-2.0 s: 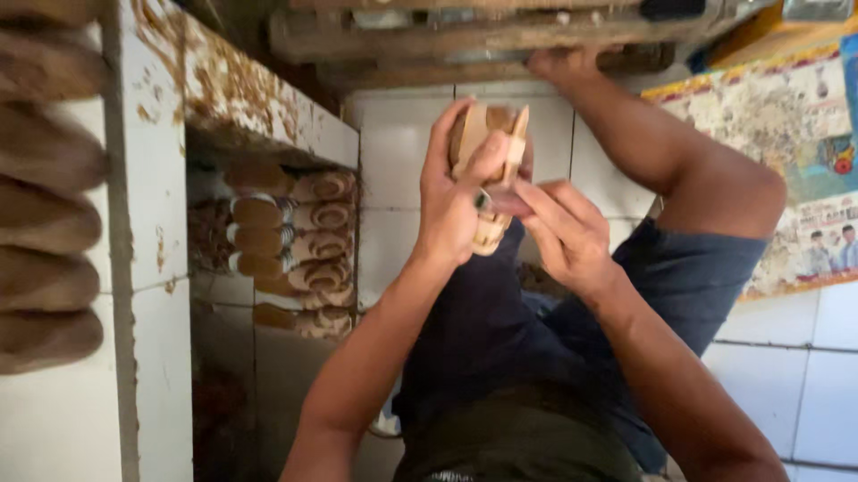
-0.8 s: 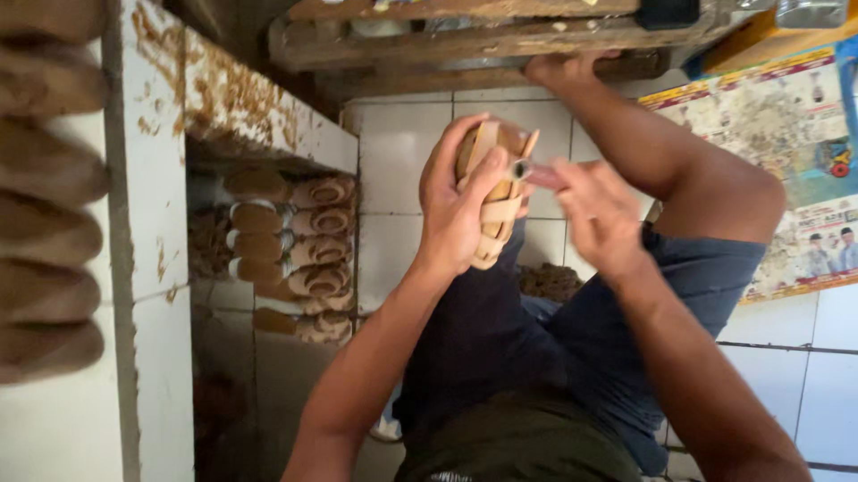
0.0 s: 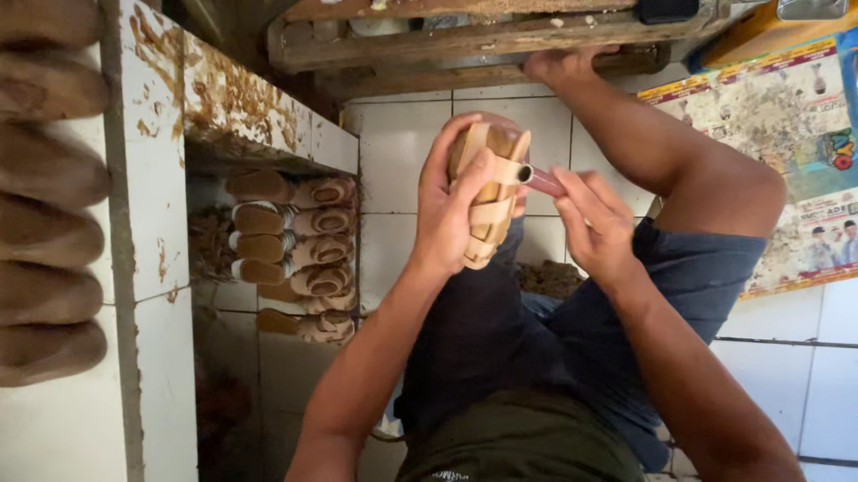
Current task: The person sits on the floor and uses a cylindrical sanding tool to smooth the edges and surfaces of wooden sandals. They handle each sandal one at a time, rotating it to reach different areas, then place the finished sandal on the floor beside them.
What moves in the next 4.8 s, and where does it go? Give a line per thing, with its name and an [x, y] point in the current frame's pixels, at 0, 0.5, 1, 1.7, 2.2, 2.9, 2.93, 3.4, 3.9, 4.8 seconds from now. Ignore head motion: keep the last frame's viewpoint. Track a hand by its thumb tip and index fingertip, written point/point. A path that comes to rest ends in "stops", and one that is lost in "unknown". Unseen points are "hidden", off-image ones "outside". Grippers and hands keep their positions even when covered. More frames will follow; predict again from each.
reddish cylindrical tube tool: [547, 183] [655, 185] [611, 272] hidden hidden hidden hidden [553, 178] [534, 207] [523, 190]
tan strapped sandal on wooden last: [491, 187] [544, 238] [494, 231] [302, 329] stops
tan strapped sandal on wooden last: hidden hidden [379, 334] [379, 334] [382, 330] [401, 320] [399, 312] [430, 164] [475, 177] [494, 186]
left hand: [487, 155]/[482, 115] [432, 153]/[508, 151] [413, 184]/[484, 137] [308, 303]/[301, 308] [354, 322]/[348, 336] [399, 311]/[415, 302] [397, 300]/[413, 289] [421, 142]/[436, 104] [478, 153]/[483, 121] [487, 148]/[498, 139]
right hand: [558, 194]/[555, 166] [601, 248]/[581, 208] [538, 239]/[576, 207] [664, 185]/[661, 179] [491, 221]/[497, 208] [663, 200]/[674, 204] [675, 200]/[686, 205] [564, 198]/[559, 159] [547, 215]/[543, 187] [547, 214]/[546, 184]

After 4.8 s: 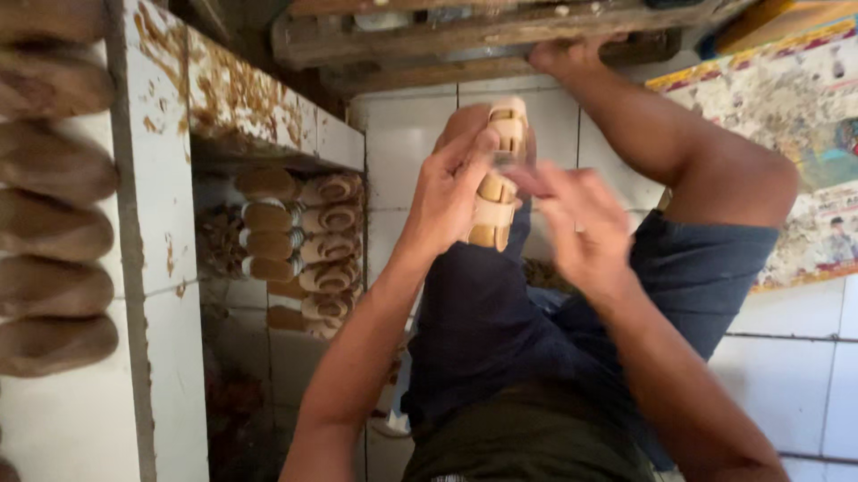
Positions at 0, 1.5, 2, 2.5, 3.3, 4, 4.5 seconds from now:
reddish cylindrical tube tool: [527, 181] [617, 149] [541, 189] [566, 176] [555, 176] [568, 198] [541, 196]
tan strapped sandal on wooden last: [497, 177] [482, 180] [497, 197] [492, 196] [508, 167] [515, 178] [510, 179]
left hand: [490, 139]/[502, 130] [507, 202]/[496, 103] [520, 210]/[535, 150] [521, 207]/[531, 155] [530, 208]/[531, 129] [533, 215]/[545, 139] [532, 220]/[541, 136]
right hand: [552, 205]/[550, 174] [618, 181]/[616, 146] [560, 195]/[556, 166] [576, 187]/[576, 157] [576, 189]/[579, 160] [580, 195]/[585, 169] [555, 206]/[556, 179]

